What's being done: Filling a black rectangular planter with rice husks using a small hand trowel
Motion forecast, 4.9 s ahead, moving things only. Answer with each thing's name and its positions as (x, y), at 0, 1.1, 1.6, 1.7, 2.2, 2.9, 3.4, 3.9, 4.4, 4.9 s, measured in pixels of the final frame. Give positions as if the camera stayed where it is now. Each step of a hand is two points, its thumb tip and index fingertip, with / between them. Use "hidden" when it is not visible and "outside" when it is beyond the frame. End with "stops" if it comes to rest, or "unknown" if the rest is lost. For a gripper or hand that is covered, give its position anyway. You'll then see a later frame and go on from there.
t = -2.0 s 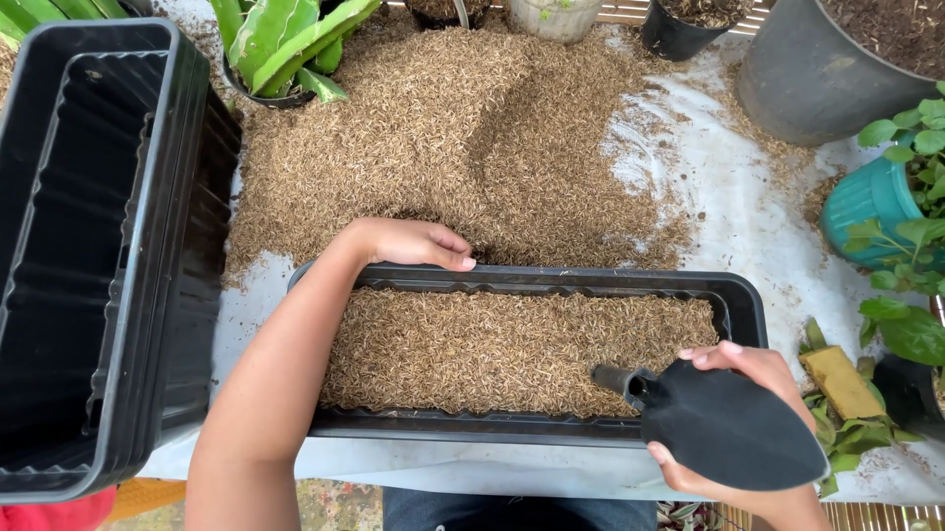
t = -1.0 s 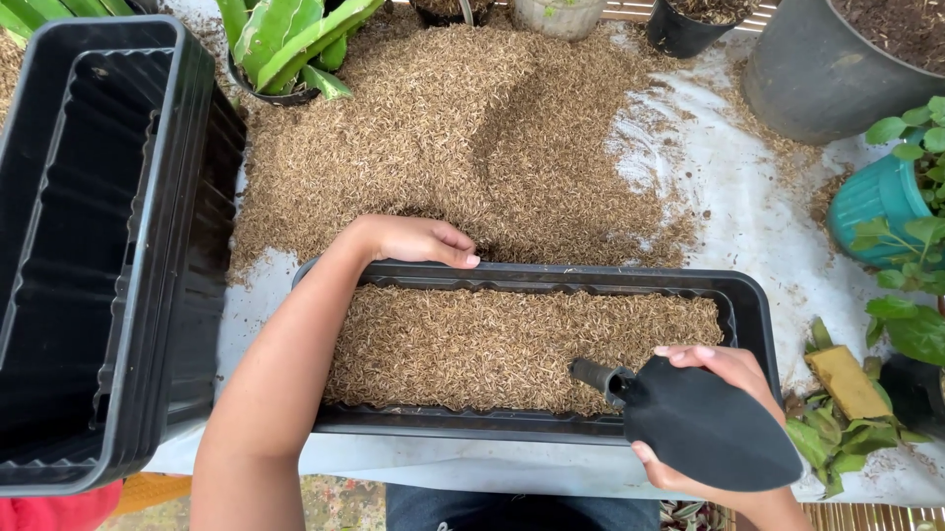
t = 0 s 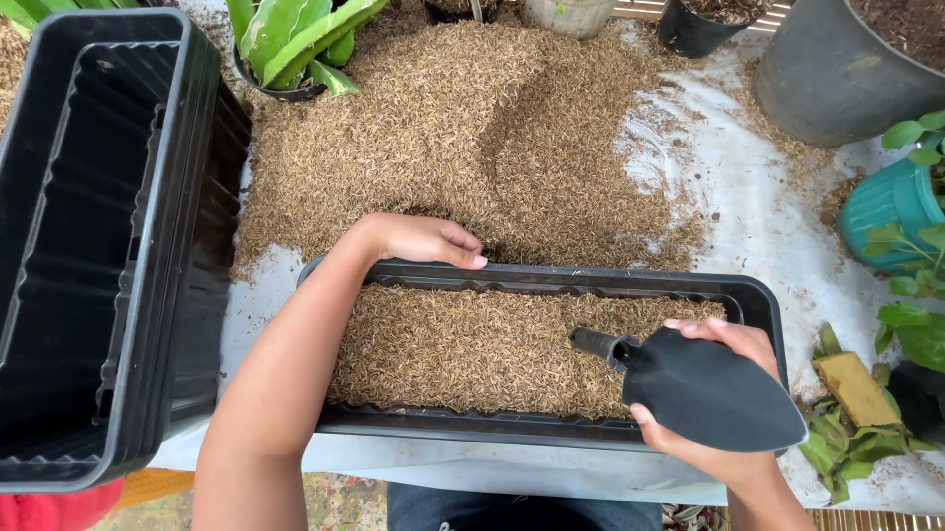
small black hand trowel: (691, 383) (714, 413) (621, 362) (599, 358) (606, 363) (728, 224) (590, 195) (600, 203) (634, 198) (488, 336)
left hand: (485, 263)/(476, 281) (485, 263)/(488, 275) (484, 262)/(491, 261) (484, 263)/(491, 270) (485, 265)/(488, 274) (487, 265)/(487, 280) (492, 266)/(476, 280) (493, 266)/(480, 279) (490, 265)/(473, 279) (481, 264)/(496, 247)
right hand: (639, 406)/(713, 321) (674, 445)/(722, 331) (625, 409)/(591, 299) (609, 408)/(574, 306) (670, 388)/(664, 353) (777, 250)/(786, 255) (607, 212)/(615, 218) (614, 194)/(635, 224) (650, 192)/(685, 229) (515, 345)/(552, 346)

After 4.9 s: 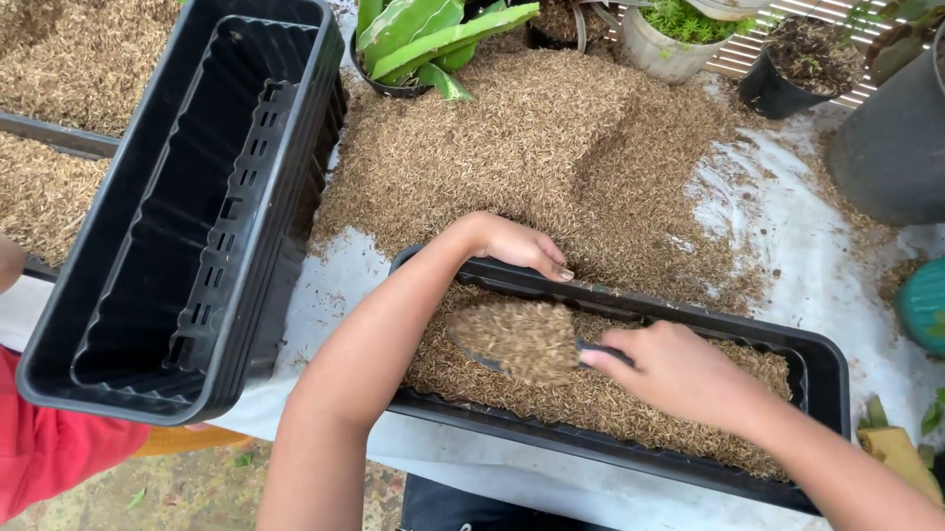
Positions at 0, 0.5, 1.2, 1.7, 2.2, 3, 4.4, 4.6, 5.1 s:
small black hand trowel: (558, 347) (537, 383) (508, 388) (558, 394) (679, 332) (663, 318) (638, 233) (643, 234) (685, 226)
left hand: (560, 277)/(567, 263) (568, 214)/(590, 202) (543, 185)/(562, 144) (592, 286)/(604, 265) (593, 196)/(606, 187) (574, 161)/(582, 117) (562, 147)/(570, 115) (559, 147)/(566, 114) (547, 137)/(550, 105)
right hand: (587, 360)/(618, 366) (573, 396)/(596, 388) (538, 398)/(555, 405) (595, 409)/(609, 403) (715, 387)/(733, 368) (695, 372)/(708, 364) (643, 229)/(639, 245) (650, 221)/(654, 252) (705, 217)/(709, 252)

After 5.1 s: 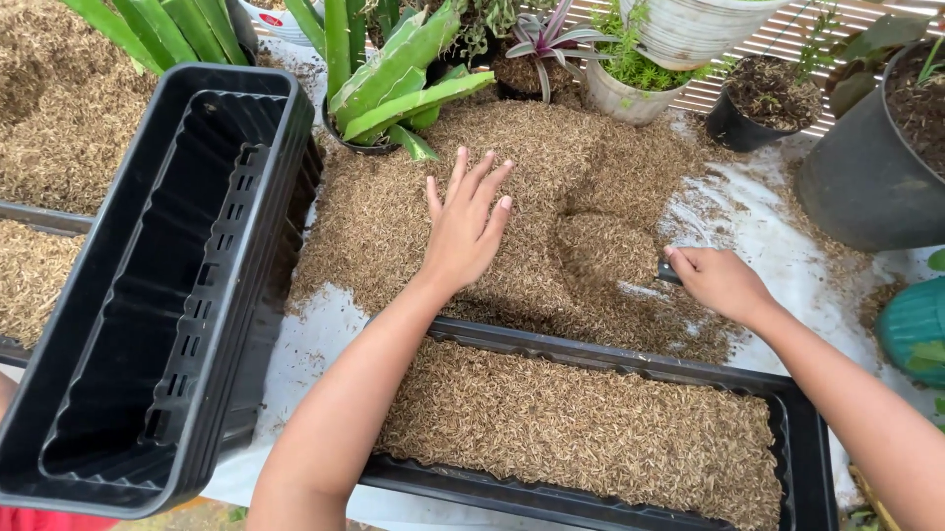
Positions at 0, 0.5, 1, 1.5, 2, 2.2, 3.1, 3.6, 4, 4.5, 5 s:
small black hand trowel: (657, 265) (680, 305) (520, 401) (531, 446) (494, 402) (470, 389) (464, 445) (522, 446) (545, 402) (554, 456) (656, 387)
right hand: (675, 257)/(682, 289) (702, 288)/(745, 329) (536, 418)/(565, 401) (567, 472)/(563, 426) (521, 427)/(506, 404) (503, 414)/(488, 398) (493, 467)/(481, 449) (556, 473)/(533, 448) (580, 434)/(556, 402) (591, 479)/(566, 456) (707, 423)/(679, 388)

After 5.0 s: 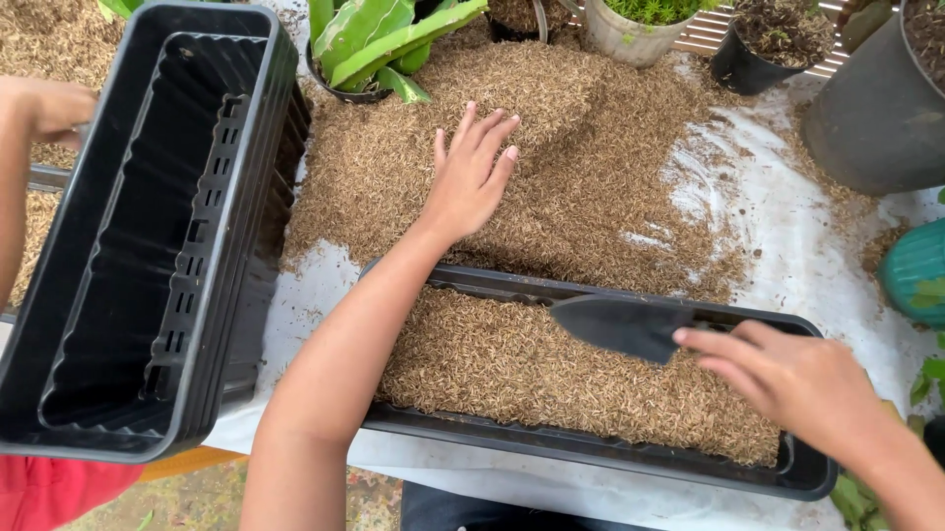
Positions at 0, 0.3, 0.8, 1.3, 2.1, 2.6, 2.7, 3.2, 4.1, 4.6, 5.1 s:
small black hand trowel: (660, 330) (776, 191) (739, 97) (687, 141) (694, 191) (606, 356) (612, 339) (586, 384) (565, 403) (615, 388) (697, 382)
right hand: (711, 362)/(683, 330) (792, 224)/(821, 202) (743, 120)/(761, 113) (683, 152)/(693, 148) (718, 199)/(706, 218) (640, 380)/(639, 345) (645, 381)/(657, 342) (620, 410)/(638, 396) (596, 425)/(618, 410) (655, 412)/(669, 396) (741, 404)/(756, 370)

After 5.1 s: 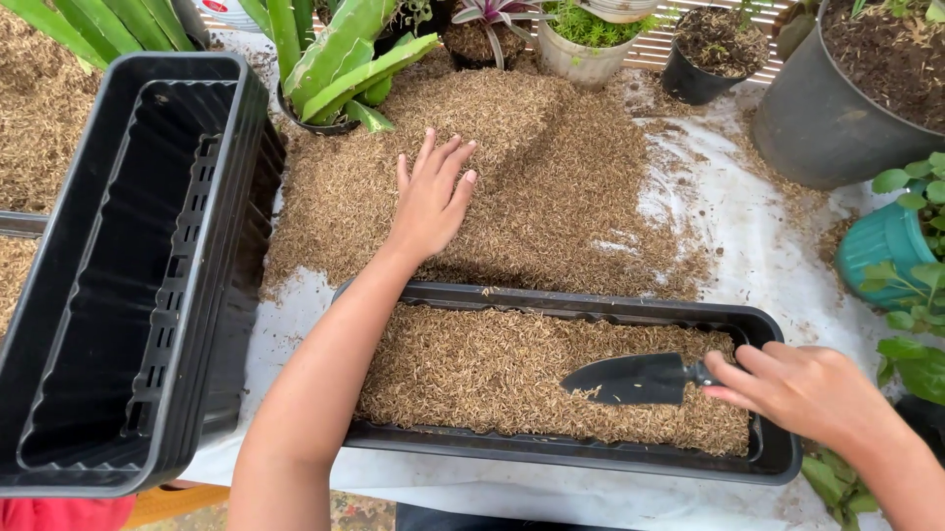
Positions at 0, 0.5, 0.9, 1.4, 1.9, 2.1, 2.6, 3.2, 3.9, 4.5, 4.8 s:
small black hand trowel: (669, 378) (745, 247) (648, 194) (625, 200) (666, 203) (677, 238) (655, 373) (640, 397) (666, 388) (596, 360) (544, 358)
right hand: (711, 396)/(721, 361) (769, 268)/(785, 268) (655, 209)/(666, 205) (633, 205)/(635, 207) (684, 210)/(683, 206) (706, 258)/(707, 255) (700, 397)/(707, 360) (686, 429)/(664, 397) (710, 420)/(680, 389) (636, 373)/(608, 367) (586, 370)/(561, 365)

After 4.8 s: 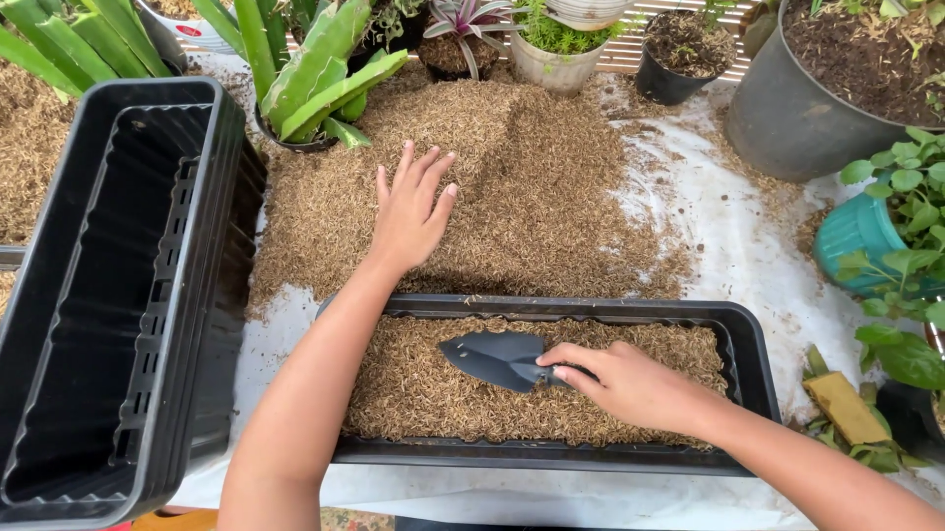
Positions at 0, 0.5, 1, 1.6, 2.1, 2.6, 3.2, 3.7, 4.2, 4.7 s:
small black hand trowel: (527, 364) (480, 360) (442, 357) (585, 408) (692, 402) (675, 405) (715, 434) (686, 410) (802, 407) (788, 391)
right hand: (569, 374)/(545, 371) (519, 362)/(496, 362) (482, 365)/(462, 363) (621, 414)/(592, 401) (760, 395)/(707, 391) (767, 439)/(696, 400) (795, 478)/(738, 433) (791, 446)/(714, 411) (917, 428)/(825, 397) (894, 421)/(804, 383)

